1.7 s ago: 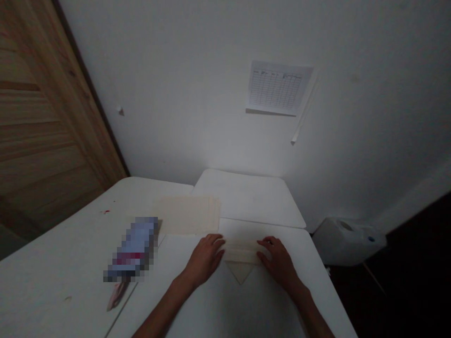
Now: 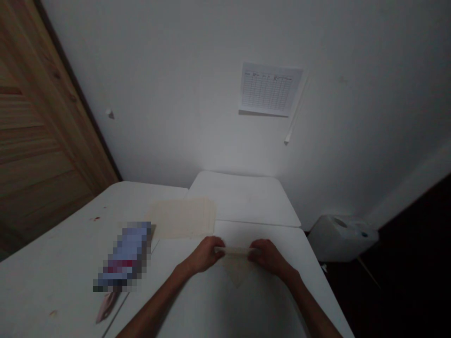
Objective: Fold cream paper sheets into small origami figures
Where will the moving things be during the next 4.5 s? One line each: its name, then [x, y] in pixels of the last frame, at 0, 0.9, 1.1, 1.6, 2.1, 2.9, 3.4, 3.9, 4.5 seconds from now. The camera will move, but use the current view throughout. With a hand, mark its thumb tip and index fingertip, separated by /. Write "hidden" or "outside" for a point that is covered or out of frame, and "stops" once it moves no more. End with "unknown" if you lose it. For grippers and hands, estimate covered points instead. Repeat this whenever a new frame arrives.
left hand: [223, 254]/[224, 251] [214, 271]/[222, 271] [211, 274]/[221, 271] [217, 269]/[218, 269] [221, 258]/[220, 257] [221, 257]/[220, 261] [221, 257]/[220, 261] [221, 257]/[220, 261] [223, 281]/[235, 271]
right hand: [251, 255]/[250, 252] [259, 272]/[249, 270] [261, 274]/[252, 272] [261, 269]/[257, 263] [259, 260]/[258, 250] [242, 276]/[235, 265] [241, 279]/[235, 265] stops

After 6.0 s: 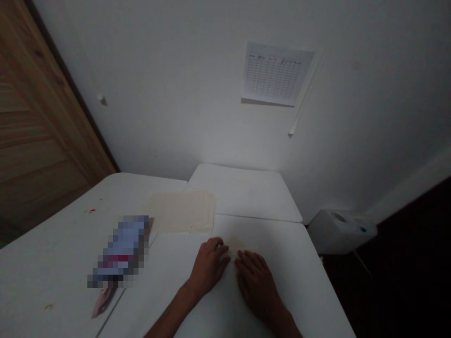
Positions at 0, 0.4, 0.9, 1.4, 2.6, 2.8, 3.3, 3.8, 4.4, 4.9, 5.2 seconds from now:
left hand: [226, 258]/[230, 250] [226, 256]/[230, 249] [226, 256]/[230, 250] [226, 256]/[229, 249] [225, 268]/[239, 261] [223, 270]/[237, 260] [203, 272]/[215, 261] [203, 269]/[210, 258] [220, 277]/[229, 254] [211, 278]/[216, 255] [212, 274]/[215, 253]
right hand: [242, 274]/[234, 263] [245, 276]/[237, 263] [243, 276]/[236, 261] [260, 275]/[253, 260] [244, 269]/[237, 259] [244, 270]/[237, 259] [244, 270]/[237, 259] [244, 270]/[237, 259] [236, 273]/[235, 252] [251, 272]/[253, 252] [240, 271]/[238, 250]

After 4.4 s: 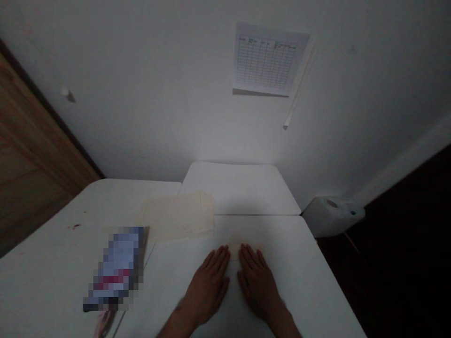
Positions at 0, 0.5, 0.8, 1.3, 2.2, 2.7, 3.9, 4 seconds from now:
left hand: [226, 278]/[233, 255] [218, 281]/[220, 257] [217, 276]/[219, 255] [219, 277]/[228, 257] [224, 259]/[227, 255] [220, 258]/[226, 238] [218, 261]/[225, 258] [219, 262]/[227, 258]
right hand: [241, 272]/[238, 251] [255, 268]/[256, 249] [245, 269]/[241, 249] [236, 274]/[232, 253] [249, 253]/[248, 238] [248, 250]/[244, 229] [251, 251]/[245, 247] [248, 250]/[243, 245]

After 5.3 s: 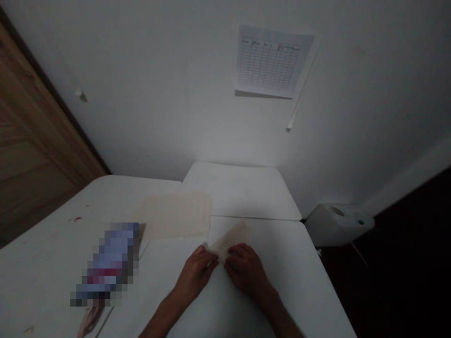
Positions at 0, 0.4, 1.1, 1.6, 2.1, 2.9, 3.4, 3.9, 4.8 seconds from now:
folded cream paper: [230, 241] [229, 241] [230, 241] [229, 244] [230, 243] [231, 246] [232, 251] stops
left hand: [217, 260]/[220, 263] [216, 258]/[219, 259] [215, 258]/[215, 263] [209, 274]/[218, 262] [208, 274]/[213, 262] [207, 273]/[212, 263] [203, 270]/[210, 261] [224, 276]/[230, 265] [229, 274]/[233, 267]
right hand: [228, 264]/[227, 266] [227, 261]/[226, 263] [226, 267]/[219, 262] [227, 268]/[219, 261] [228, 268]/[220, 262] [235, 269]/[225, 261] [251, 256]/[242, 250] [245, 266]/[235, 260] [251, 248]/[244, 236]

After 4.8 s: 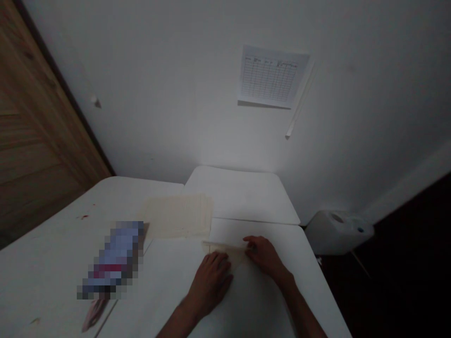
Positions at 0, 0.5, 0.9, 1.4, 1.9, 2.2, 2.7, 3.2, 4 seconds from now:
left hand: [228, 276]/[232, 269] [237, 270]/[239, 267] [240, 264]/[240, 270] [240, 262]/[240, 267] [238, 258]/[239, 265] [238, 257]/[238, 264] [232, 267]/[242, 267] [227, 271]/[243, 265] [231, 269]/[242, 270]
right hand: [250, 251]/[244, 239] [247, 253]/[245, 235] [248, 251]/[246, 236] [251, 253]/[250, 241] [254, 268]/[247, 261] [252, 270]/[244, 259] stops

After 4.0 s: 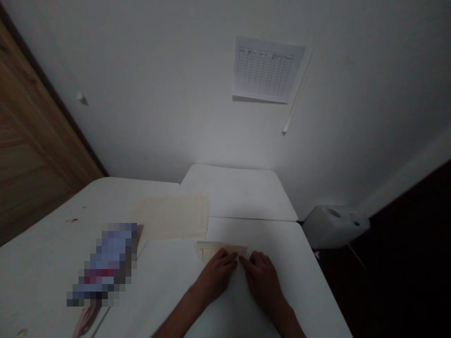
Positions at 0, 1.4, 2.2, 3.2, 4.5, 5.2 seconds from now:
folded cream paper: [224, 249] [220, 260] [222, 262] [223, 262] [219, 266] [221, 267]
left hand: [229, 268]/[240, 268] [202, 252]/[206, 247] [199, 257]/[206, 259] [215, 276]/[224, 258] [214, 279]/[221, 258] [203, 276]/[204, 261]
right hand: [250, 268]/[239, 257] [242, 252]/[239, 248] [247, 255]/[239, 254] [232, 266]/[223, 259] [239, 272]/[223, 258] [243, 268]/[236, 259]

